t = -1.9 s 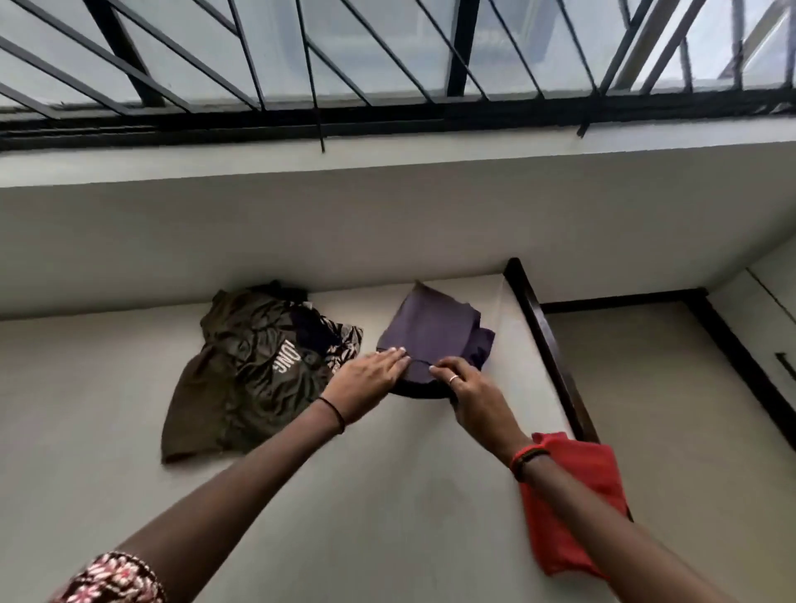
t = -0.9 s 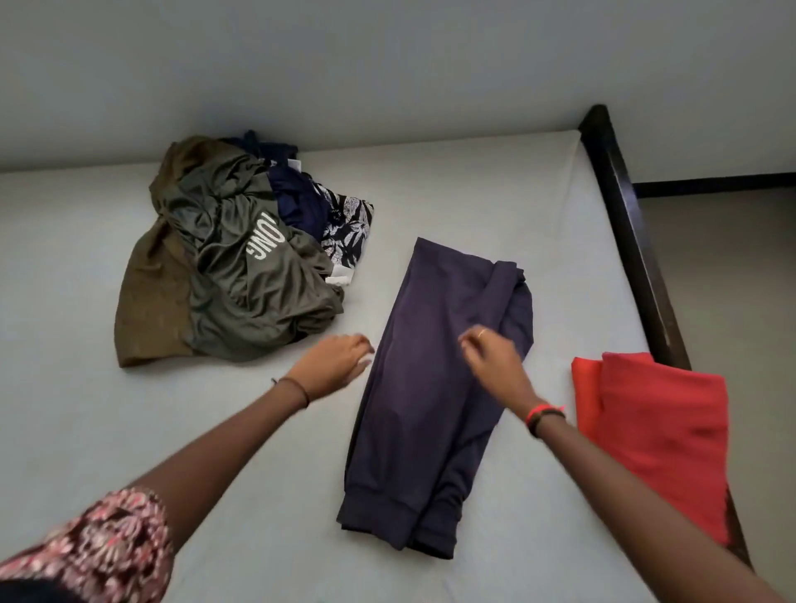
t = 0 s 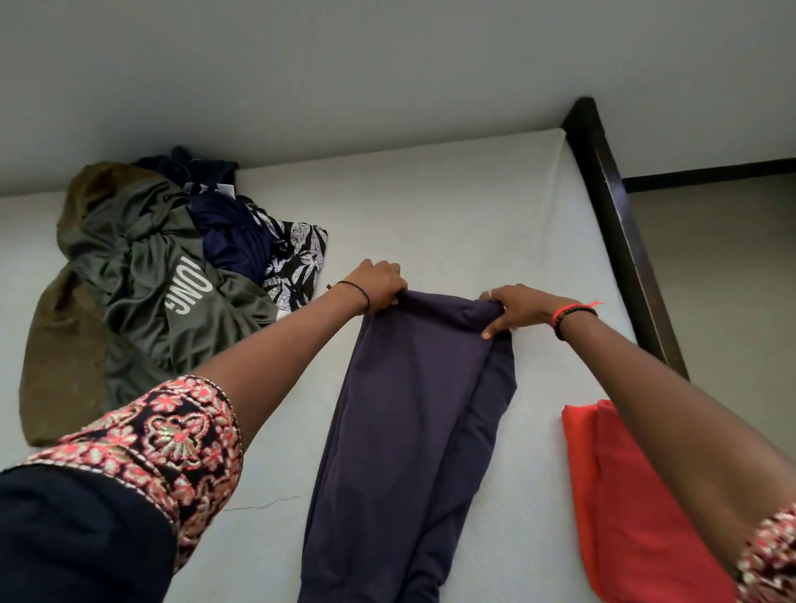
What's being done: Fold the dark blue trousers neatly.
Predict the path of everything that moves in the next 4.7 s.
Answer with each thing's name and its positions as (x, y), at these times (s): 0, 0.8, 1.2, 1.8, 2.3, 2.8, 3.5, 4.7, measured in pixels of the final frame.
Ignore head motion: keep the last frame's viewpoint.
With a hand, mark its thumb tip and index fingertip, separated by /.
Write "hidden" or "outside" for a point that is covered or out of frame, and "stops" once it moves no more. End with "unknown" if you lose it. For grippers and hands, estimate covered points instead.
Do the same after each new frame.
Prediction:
dark blue trousers: (408, 435) (408, 432) (393, 498) (388, 520) (389, 520) (393, 467) (381, 541) (376, 560)
left hand: (394, 294)/(400, 287) (395, 316)/(402, 296) (321, 448)/(356, 435) (387, 424)/(393, 370) (373, 444)/(379, 415) (362, 391)/(374, 363) outside (355, 575)/(356, 557)
right hand: (488, 337)/(481, 317) (483, 344)/(477, 320) (472, 499)/(438, 454) (413, 429)/(429, 377) (438, 480)/(439, 437) (479, 422)/(476, 398) outside (385, 543)/(394, 507)

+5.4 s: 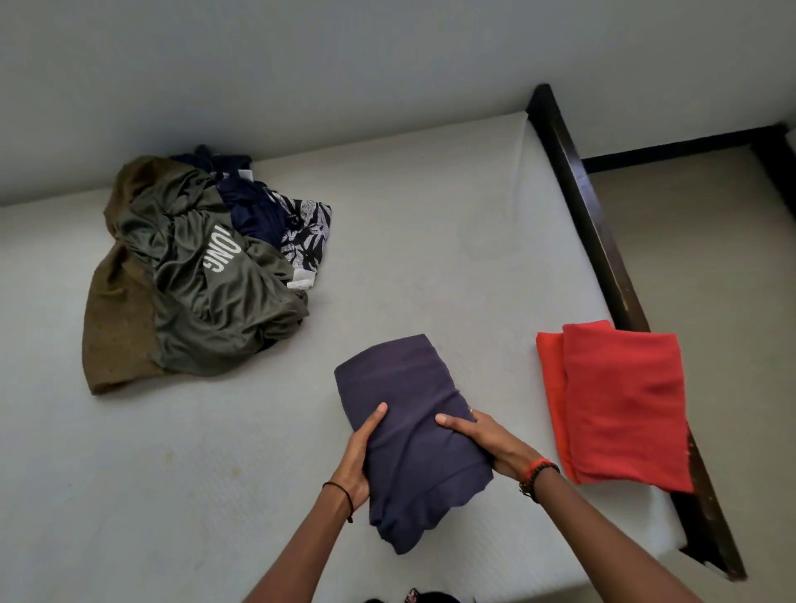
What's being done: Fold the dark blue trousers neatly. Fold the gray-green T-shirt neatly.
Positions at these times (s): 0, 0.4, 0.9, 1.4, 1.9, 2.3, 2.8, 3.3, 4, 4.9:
dark blue trousers: (410, 435) (497, 309) (571, 245) (562, 247) (570, 227) stops
gray-green T-shirt with white lettering: (209, 274) (209, 274) (209, 274) (209, 274) (209, 274) (208, 265) (193, 261) (178, 259) hidden hidden
left hand: (394, 408)/(403, 422) (455, 310)/(452, 318) (560, 257)/(537, 255) (537, 285)/(504, 270) (339, 283)/(341, 281) (246, 323)/(237, 307) (260, 318)/(266, 315) (44, 150)/(103, 169) unknown
right hand: (433, 419)/(433, 414) (508, 310)/(504, 312) (584, 260)/(586, 259) (581, 271)/(608, 246) (431, 271)/(422, 263) (290, 316)/(292, 310) (285, 317)/(282, 327) (294, 225)/(273, 208) unknown

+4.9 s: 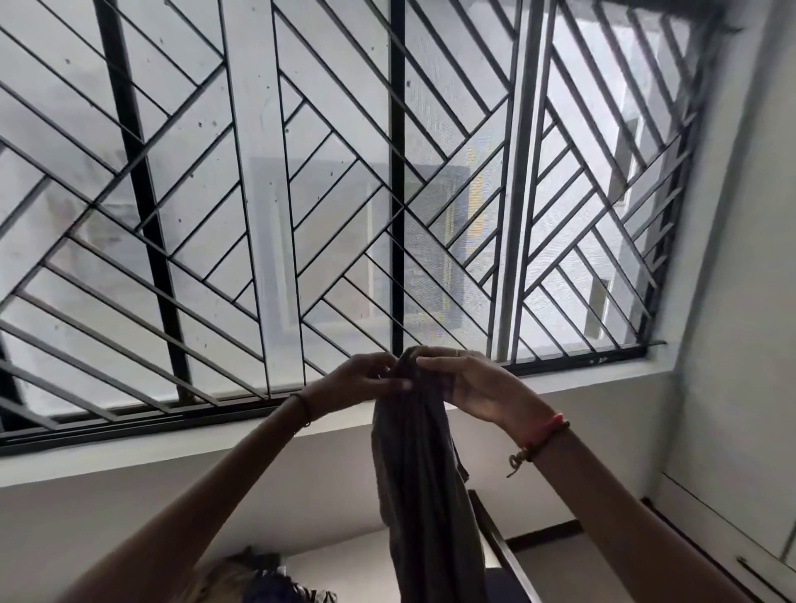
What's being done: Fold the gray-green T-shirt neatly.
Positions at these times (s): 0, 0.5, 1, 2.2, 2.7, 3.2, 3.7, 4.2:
gray-green T-shirt with white lettering: (425, 485) (390, 474) (382, 473) (380, 438) (405, 465) (415, 486) (386, 512) (413, 502)
left hand: (408, 390)/(399, 385) (392, 349)/(395, 361) (415, 376)/(404, 377) (332, 288)/(338, 285) (311, 332)/(319, 327) (342, 355)/(343, 365) (396, 368)/(397, 370) (401, 368)/(402, 367)
right hand: (418, 367)/(406, 356) (419, 371)/(406, 347) (417, 369)/(426, 364) (469, 370)/(469, 369) (473, 335)/(468, 324) (473, 355)/(470, 355) (403, 366)/(406, 366) (404, 356)/(400, 355)

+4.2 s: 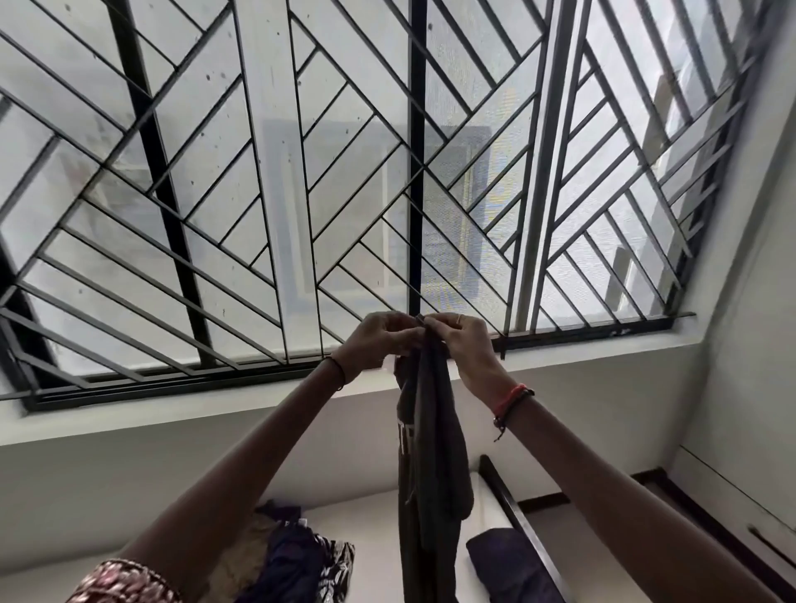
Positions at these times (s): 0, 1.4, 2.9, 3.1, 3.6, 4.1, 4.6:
gray-green T-shirt with white lettering: (432, 466) (385, 382) (350, 430) (362, 427) (391, 476) (413, 481) (417, 416)
left hand: (422, 333)/(424, 333) (379, 201)/(378, 215) (287, 293)/(290, 297) (281, 307)/(282, 312) (321, 323)/(322, 330) (364, 351)/(366, 355) (346, 374)/(353, 373)
right hand: (425, 322)/(421, 321) (457, 399)/(443, 398) (460, 415)/(465, 406) (467, 418)/(460, 390) (510, 404)/(504, 404) (494, 420)/(489, 417) (496, 418)/(490, 410)

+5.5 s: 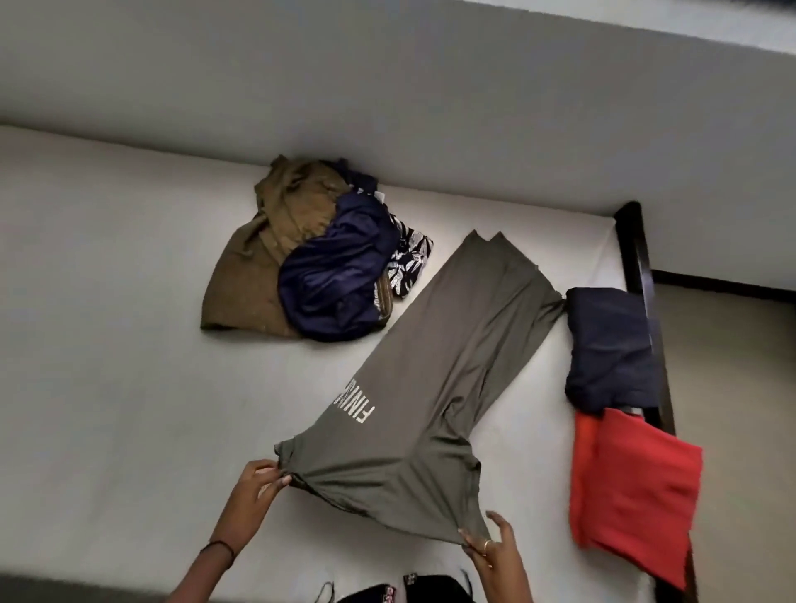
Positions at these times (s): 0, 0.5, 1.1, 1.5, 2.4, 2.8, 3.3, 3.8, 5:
gray-green T-shirt with white lettering: (429, 392) (430, 362) (420, 359) (419, 353) (432, 356) (422, 355) (413, 348) (397, 346) (391, 370)
left hand: (283, 485)/(293, 482) (275, 474)/(277, 480) (274, 463)/(265, 452) (316, 449)/(323, 446) (408, 433)/(400, 410) (406, 436)/(397, 415) (376, 399)/(380, 397) (339, 386)/(340, 383) (312, 481)/(300, 491)
right hand: (447, 575)/(491, 505) (446, 412)/(447, 412) (403, 334)/(398, 329) (478, 364)/(478, 359) (525, 289)/(530, 307) (511, 278)/(530, 288) (514, 264)/(519, 260) (493, 238)/(507, 241) (327, 530)/(316, 475)

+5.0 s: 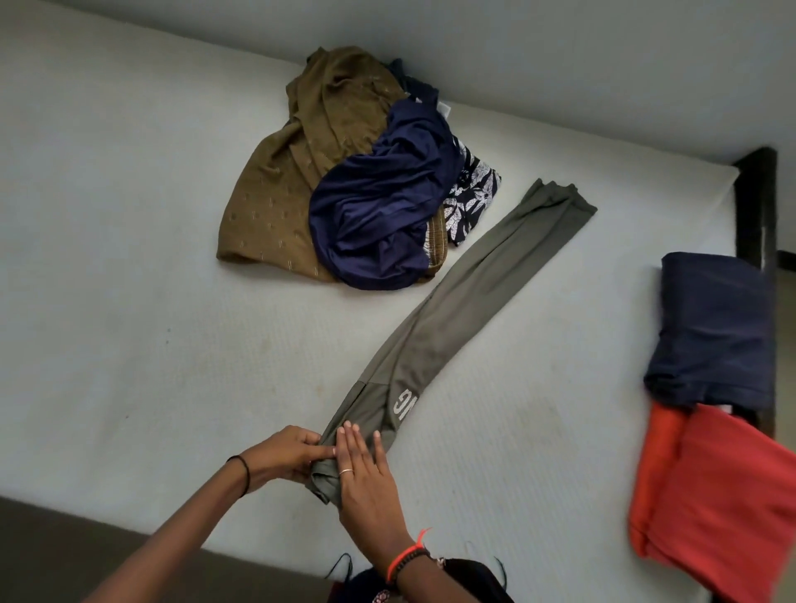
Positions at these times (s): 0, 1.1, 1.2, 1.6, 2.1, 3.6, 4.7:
gray-green T-shirt with white lettering: (442, 329) (464, 330) (465, 328) (467, 325) (447, 373) (455, 362) (603, 448)
left hand: (341, 450)/(327, 461) (380, 398)/(376, 412) (387, 404)/(379, 409) (393, 414)/(390, 418) (430, 406)/(437, 404) (467, 334)/(439, 335) (607, 447)/(583, 414)
right hand: (353, 504)/(345, 441) (460, 334)/(467, 324) (408, 388)/(435, 349) (415, 430)/(417, 392) (405, 496)/(404, 440) (463, 351)/(463, 368) (617, 477)/(614, 462)

